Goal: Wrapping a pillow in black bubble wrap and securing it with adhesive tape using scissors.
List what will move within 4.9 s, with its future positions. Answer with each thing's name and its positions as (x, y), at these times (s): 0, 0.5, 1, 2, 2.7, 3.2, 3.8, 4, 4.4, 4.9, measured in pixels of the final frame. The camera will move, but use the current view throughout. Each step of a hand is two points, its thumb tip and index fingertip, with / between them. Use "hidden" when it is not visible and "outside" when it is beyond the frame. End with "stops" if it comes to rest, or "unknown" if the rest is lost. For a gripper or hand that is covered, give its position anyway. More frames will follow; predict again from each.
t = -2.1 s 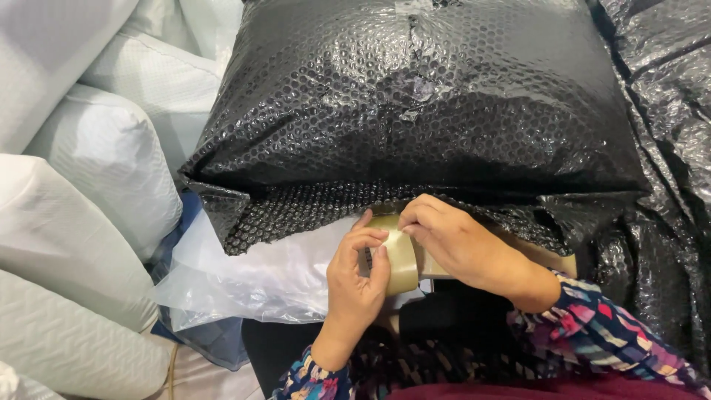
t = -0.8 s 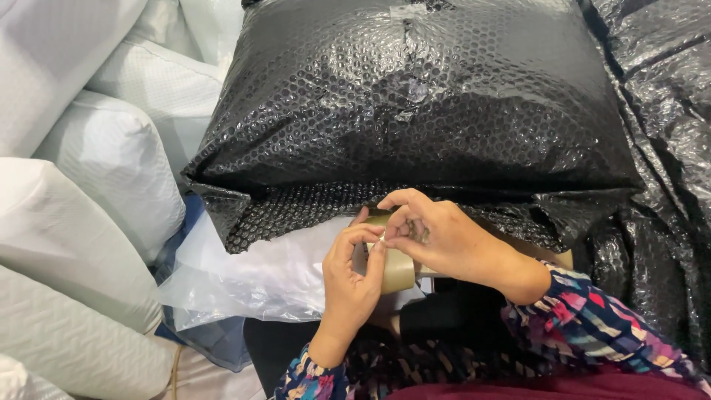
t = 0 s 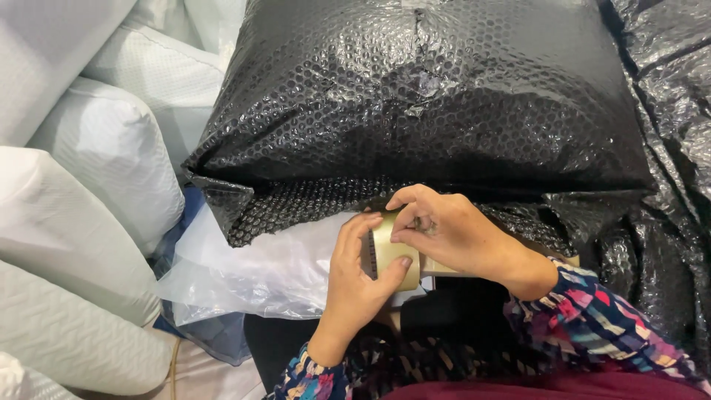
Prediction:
roll of clear adhesive tape: (393, 251) (397, 248) (401, 251) (406, 252) (406, 243) (413, 250) stops
left hand: (406, 264)/(383, 221) (410, 269)/(383, 224) (413, 272)/(380, 236) (417, 275)/(390, 251) (415, 247)/(374, 206) (415, 228)/(383, 184) (407, 230)/(385, 177) (407, 227)/(386, 175) (410, 223)/(389, 184) (411, 213)/(396, 180)
right hand: (401, 243)/(394, 208) (405, 223)/(402, 195) (410, 218)/(409, 193) (406, 212)/(414, 190) (408, 218)/(404, 191) (410, 218)/(400, 189) (417, 228)/(397, 182) (425, 231)/(421, 187) (424, 261)/(437, 249) (426, 265)/(444, 258)

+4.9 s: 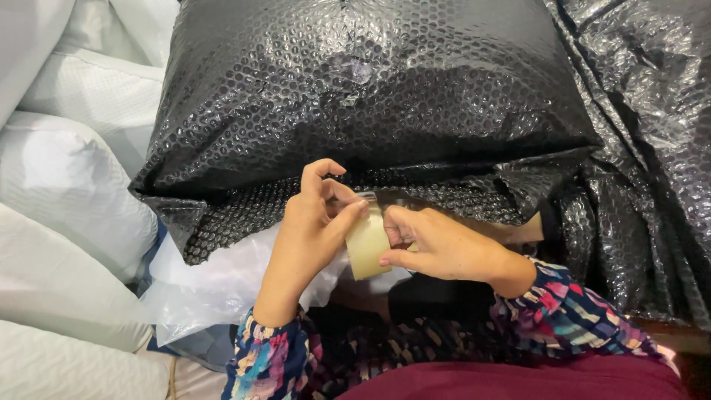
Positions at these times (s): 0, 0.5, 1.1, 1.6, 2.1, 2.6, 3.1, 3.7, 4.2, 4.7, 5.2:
yellow-handled scissors: hidden hidden hidden (531, 206) (455, 230) (426, 214) (423, 213) (422, 212) (422, 211) (421, 212) (414, 213)
left hand: (358, 206)/(339, 174) (362, 206)/(346, 172) (366, 207)/(352, 171) (363, 207)/(352, 171) (368, 207)/(362, 173) (368, 209)/(364, 176) (369, 211)/(365, 178) stops
right hand: (383, 255)/(400, 245) (411, 255)/(413, 246) (526, 189)/(530, 174) (547, 221)/(548, 201) (493, 254)/(468, 213) (461, 230)/(441, 194) (459, 229)/(437, 196) (461, 224)/(437, 196) (461, 221)/(437, 194) (463, 222)/(436, 194) (452, 223)/(430, 197)

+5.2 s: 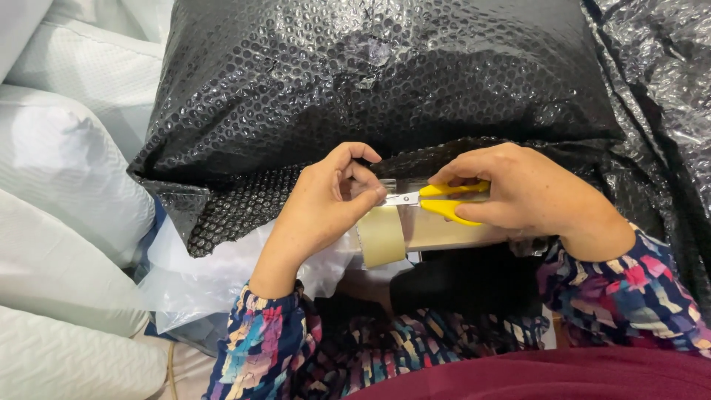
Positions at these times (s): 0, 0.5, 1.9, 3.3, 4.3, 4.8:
roll of clear adhesive tape: (381, 236) (381, 236) (394, 285) (395, 305) (656, 62) (656, 62)
yellow-handled scissors: (429, 199) (425, 201) (448, 215) (526, 201) stops
small piece of clear tape: hidden hidden (390, 195) (451, 240) (447, 162) (419, 172)
left hand: (379, 196)/(379, 164) (378, 196)/(379, 164) (389, 207)/(383, 180) (450, 252)/(457, 232) (443, 170)/(434, 137) (430, 182)/(400, 131)
right hand: (464, 212)/(441, 185) (462, 212)/(438, 188) (456, 231)/(448, 207) (504, 286)/(504, 264) (456, 175)/(448, 137) (437, 163)/(419, 143)

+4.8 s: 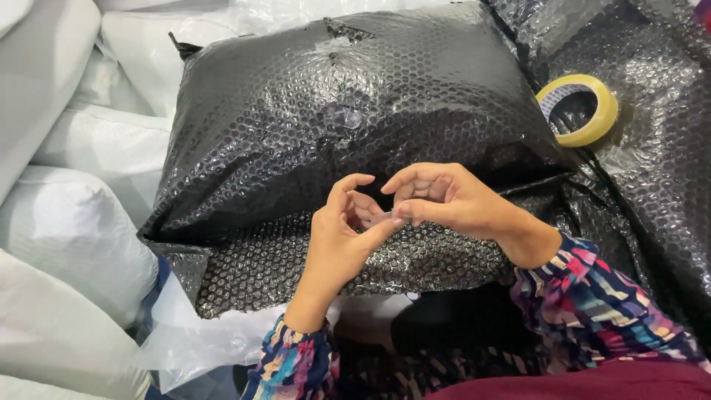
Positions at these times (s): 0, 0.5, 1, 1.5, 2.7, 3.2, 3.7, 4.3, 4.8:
small piece of clear tape: (391, 217) (386, 233) (386, 230) (387, 224) (439, 163) (576, 259) (536, 249) (501, 191) (475, 138)
left hand: (401, 225)/(371, 182) (398, 223)/(387, 224) (385, 215)/(386, 225) (387, 222)/(379, 215) (421, 329)/(426, 247) (407, 269)/(418, 248) (382, 186)/(392, 176) (374, 134)/(376, 129) (372, 133)/(371, 126)
right hand: (406, 208)/(388, 191) (398, 224)/(380, 231) (390, 231)/(370, 215) (392, 219)/(374, 210) (453, 161)/(440, 152) (584, 253)/(563, 241) (551, 246)/(527, 204) (510, 191)/(500, 160) (485, 140)/(486, 125)

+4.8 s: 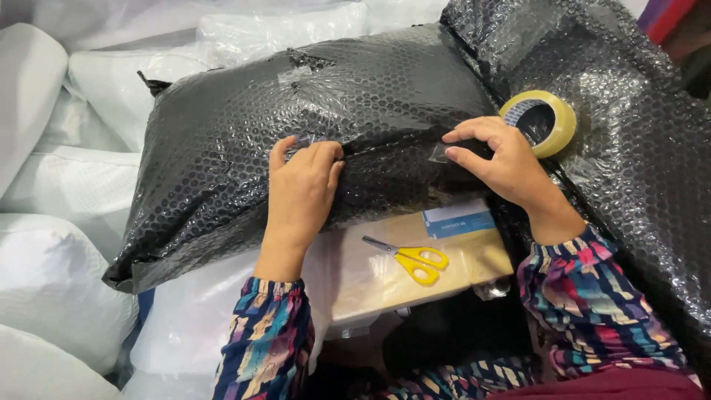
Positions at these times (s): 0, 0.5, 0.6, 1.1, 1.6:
small piece of clear tape: (440, 153) (355, 184) (345, 170) (348, 156) (348, 152)
left hand: (341, 158)/(339, 152) (342, 160)/(327, 147) (343, 162)/(326, 149) (229, 227)/(177, 196) (150, 253)/(151, 252)
right hand: (449, 154)/(448, 140) (362, 184)/(365, 175) (351, 172)/(361, 170) (351, 150)/(358, 163) (351, 145)/(357, 160)

